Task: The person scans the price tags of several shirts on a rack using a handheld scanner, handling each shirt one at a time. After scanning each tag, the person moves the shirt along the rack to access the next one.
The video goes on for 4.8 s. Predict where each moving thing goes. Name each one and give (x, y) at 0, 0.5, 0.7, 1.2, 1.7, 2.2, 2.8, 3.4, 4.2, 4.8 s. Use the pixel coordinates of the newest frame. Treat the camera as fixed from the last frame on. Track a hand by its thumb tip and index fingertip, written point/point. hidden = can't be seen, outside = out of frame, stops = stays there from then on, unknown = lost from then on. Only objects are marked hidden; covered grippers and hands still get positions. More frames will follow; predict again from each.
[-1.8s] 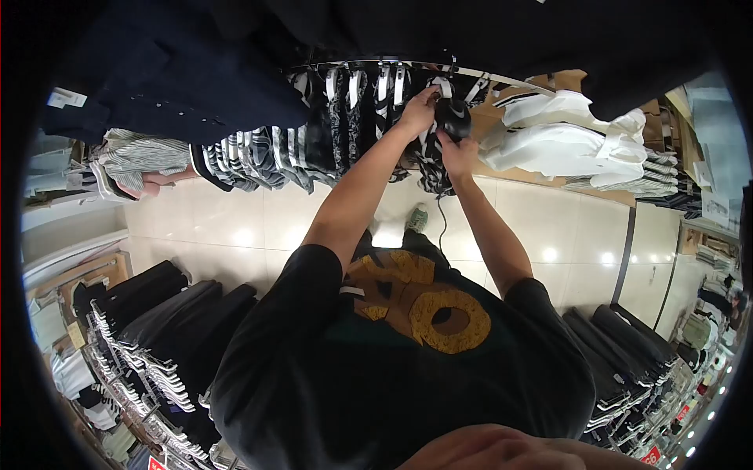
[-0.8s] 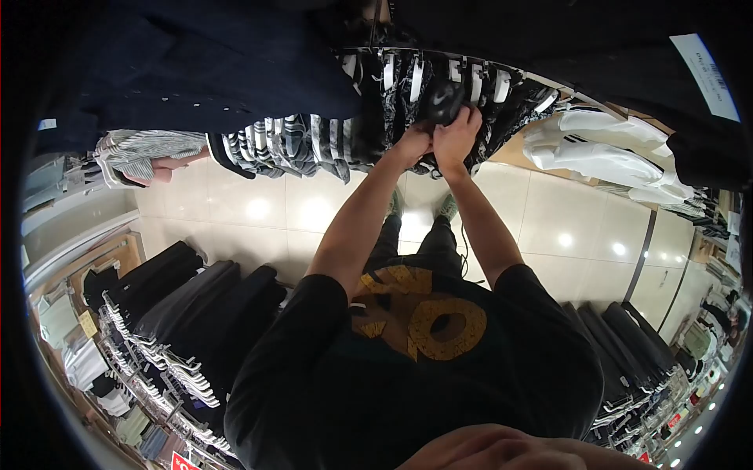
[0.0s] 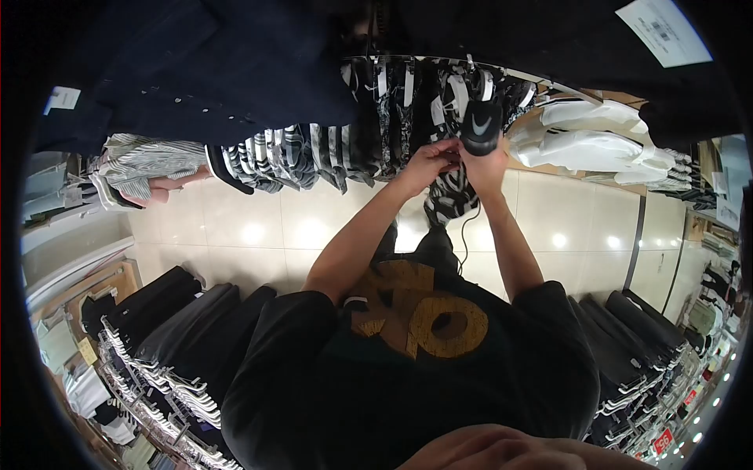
black handheld barcode scanner: (480, 127) (632, 258) (691, 290) (575, 289) (596, 345) (550, 337) (514, 340) (577, 322) (546, 300) (470, 137)
black shirt with white brushstroke print: (451, 170) (530, 349) (551, 400) (551, 445) (496, 447) (491, 427) (486, 429) (505, 409) (519, 377) (478, 191)
left hand: (453, 159)/(463, 142) (513, 195)/(553, 162) (574, 201)/(561, 165) (585, 322)/(560, 299) (531, 357)/(499, 286) (498, 322)/(487, 284) (502, 316)/(486, 275) (498, 307)/(460, 261) (490, 230)/(494, 216) (444, 106)/(448, 100)
right hand: (461, 143)/(482, 130) (585, 287)/(629, 242) (659, 294)/(680, 281) (526, 283)/(581, 274) (540, 358)/(566, 344) (514, 353)/(527, 336) (492, 364)/(495, 349) (540, 344)/(549, 326) (531, 324)/(530, 309) (452, 162)/(459, 150)

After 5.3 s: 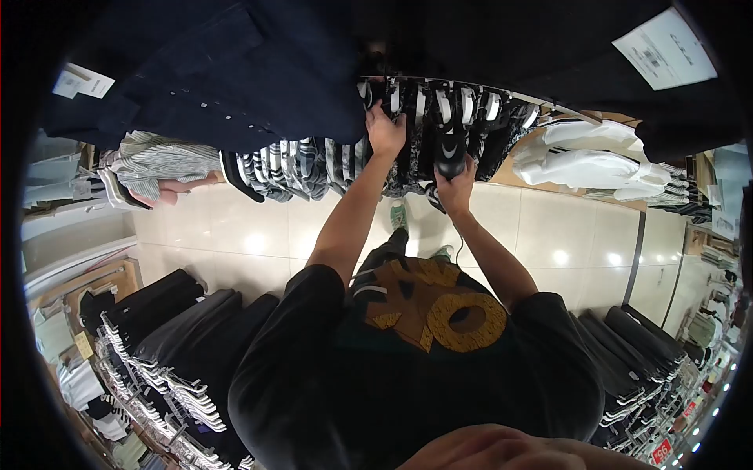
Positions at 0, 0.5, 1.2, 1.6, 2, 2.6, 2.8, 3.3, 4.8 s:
black handheld barcode scanner: (449, 153) (425, 169) (616, 338) (592, 409) (477, 363) (413, 354) (403, 352) (399, 345) (433, 295)
black and gray fine-patterned shirt: (408, 147) (405, 181) (526, 363) (486, 337) (392, 312) (351, 299) (349, 296) (349, 285) (407, 279)
left hand: (397, 111)/(381, 102) (421, 141)/(421, 137) (482, 352)/(483, 327) (435, 355)/(393, 304) (340, 343)/(339, 287) (339, 323)/(329, 288) (338, 319)/(326, 290) (339, 311)/(327, 280) (406, 205)/(405, 185)
right hand: (437, 167)/(456, 150) (415, 184)/(433, 156) (570, 358)/(601, 322) (545, 405)/(576, 383) (434, 369)/(449, 353) (402, 371)/(411, 355) (393, 370)/(400, 352) (390, 366)/(398, 348) (413, 313)/(421, 296)

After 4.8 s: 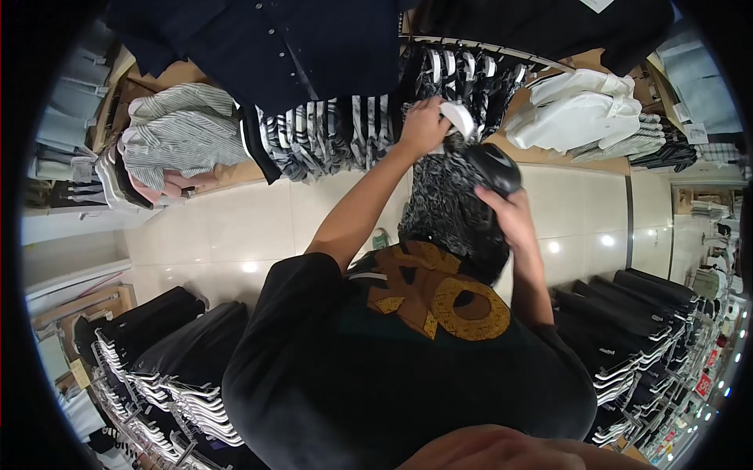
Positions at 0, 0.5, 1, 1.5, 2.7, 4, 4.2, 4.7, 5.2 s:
black handheld barcode scanner: (493, 169) (448, 86) (430, 102) (382, 96) (416, 92) (367, 188) (372, 208) (329, 157) (359, 209)
black and gray fine-patterned shirt: (449, 200) (429, 120) (417, 116) stops
navy button-up shirt: (277, 47) (280, 29) (279, 34) (218, 14) (265, 40) stops
gray and black tie-dye shirt: hidden hidden (381, 116) (381, 116) (396, 144) (301, 196) (280, 192) (313, 217) (342, 155)
left hand: (448, 116)/(444, 102) (385, 72)/(369, 53) (346, 31)/(312, 7) outside (379, 65)/(375, 45) (254, 123)/(248, 112) (229, 123)/(222, 108) (314, 201)/(318, 175) (301, 177)/(300, 167)
right hand: (479, 190)/(481, 178) (437, 96)/(444, 98) (421, 118)/(428, 107) (377, 108)/(391, 82) (404, 111)/(404, 101) (322, 193)/(349, 176) (325, 214)/(347, 187) (323, 202)/(325, 173) (341, 239)/(349, 227)

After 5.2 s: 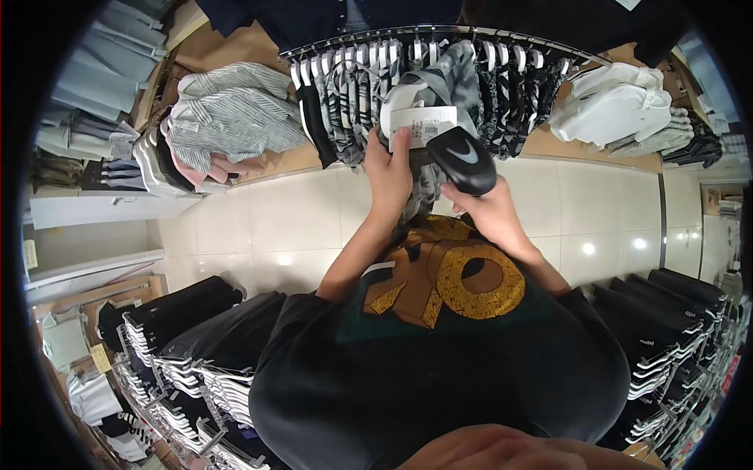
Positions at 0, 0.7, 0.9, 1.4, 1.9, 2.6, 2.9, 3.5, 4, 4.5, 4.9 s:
black handheld barcode scanner: (461, 161) (450, 155) (451, 156) (450, 157) (503, 134) (505, 207) (531, 129) (465, 64) (434, 68) (434, 77) (446, 76)
gray and black tie-dye shirt: (435, 117) (415, 115) (413, 116) (411, 114) (400, 138) (420, 195) (481, 142) (455, 88) (449, 57) stops
left hand: (404, 129)/(396, 124) (395, 129)/(386, 125) (392, 128)/(386, 125) (391, 129)/(383, 126) (396, 130)/(378, 120) (463, 193)/(452, 172) (496, 101)/(487, 87) (434, 76)/(419, 66) (417, 94)/(411, 91) (419, 104)/(417, 100) (419, 105)/(414, 98)
right hand: (444, 188)/(449, 179) (432, 183)/(431, 177) (432, 182)/(430, 174) (432, 185)/(429, 176) (474, 154)/(479, 138) (500, 238)/(500, 203) (516, 158)/(519, 139) (454, 80)/(456, 75) (427, 77)/(434, 71) (429, 89)/(440, 77) (439, 87)/(447, 76)

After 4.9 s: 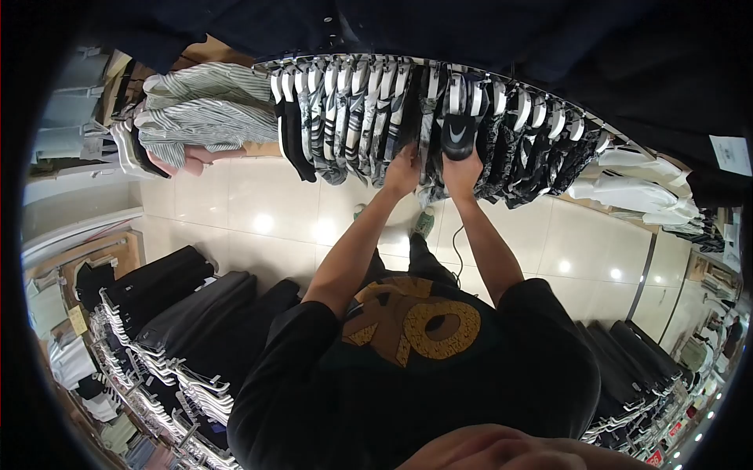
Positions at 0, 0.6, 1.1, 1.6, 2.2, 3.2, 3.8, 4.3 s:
black handheld barcode scanner: (459, 135) (628, 325) (411, 372) (355, 345) (309, 321) (328, 328) (323, 328) (339, 330)
light gray marbled shirt: (439, 147) (489, 327) (294, 416) (273, 334) (250, 348) (210, 362) (203, 380) (198, 393)
left hand: (416, 158)/(413, 144) (462, 203)/(453, 153) (214, 357)/(186, 326) (236, 253)/(236, 219) (264, 280)/(274, 264) (251, 285)/(254, 267) (252, 291)/(254, 273) (251, 291)/(254, 274)
right hand: (446, 148)/(461, 135) (575, 343)/(623, 295) (365, 373)/(395, 331) (333, 359)/(336, 319) (307, 351)/(297, 305) (321, 348)/(330, 339) (317, 347)/(327, 339) (325, 346)/(335, 335)

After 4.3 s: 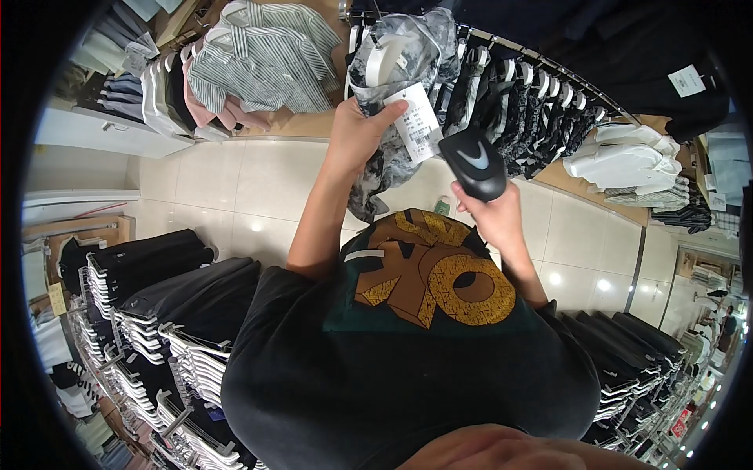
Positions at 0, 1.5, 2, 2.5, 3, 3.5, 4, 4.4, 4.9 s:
black handheld barcode scanner: (473, 164) (537, 115) (506, 83) (487, 78) (477, 79) (572, 145) (623, 165) (542, 138) (596, 153)
light gray marbled shirt: (394, 106) (554, 106) (515, 76) (499, 49) (499, 49) hidden hidden hidden hidden
white and olive ink-print shirt: hidden (486, 75) (482, 75) (470, 90) (469, 101) (507, 118) (526, 142) (548, 133) (519, 134)
left hand: (405, 105)/(405, 98) (510, 97)/(500, 82) (486, 91)/(479, 77) (456, 101)/(449, 87) (425, 100)/(423, 85) (499, 62)/(506, 28) (543, 61)/(522, 43) (560, 81)/(536, 63) (538, 50)/(524, 33)
right hand: (454, 188)/(462, 179) (524, 132)/(527, 120) (491, 91)/(495, 87) (480, 87)/(489, 79) (470, 87)/(487, 77) (552, 161)/(570, 138) (599, 151)/(616, 142) (494, 134)/(526, 126) (562, 157)/(586, 134)

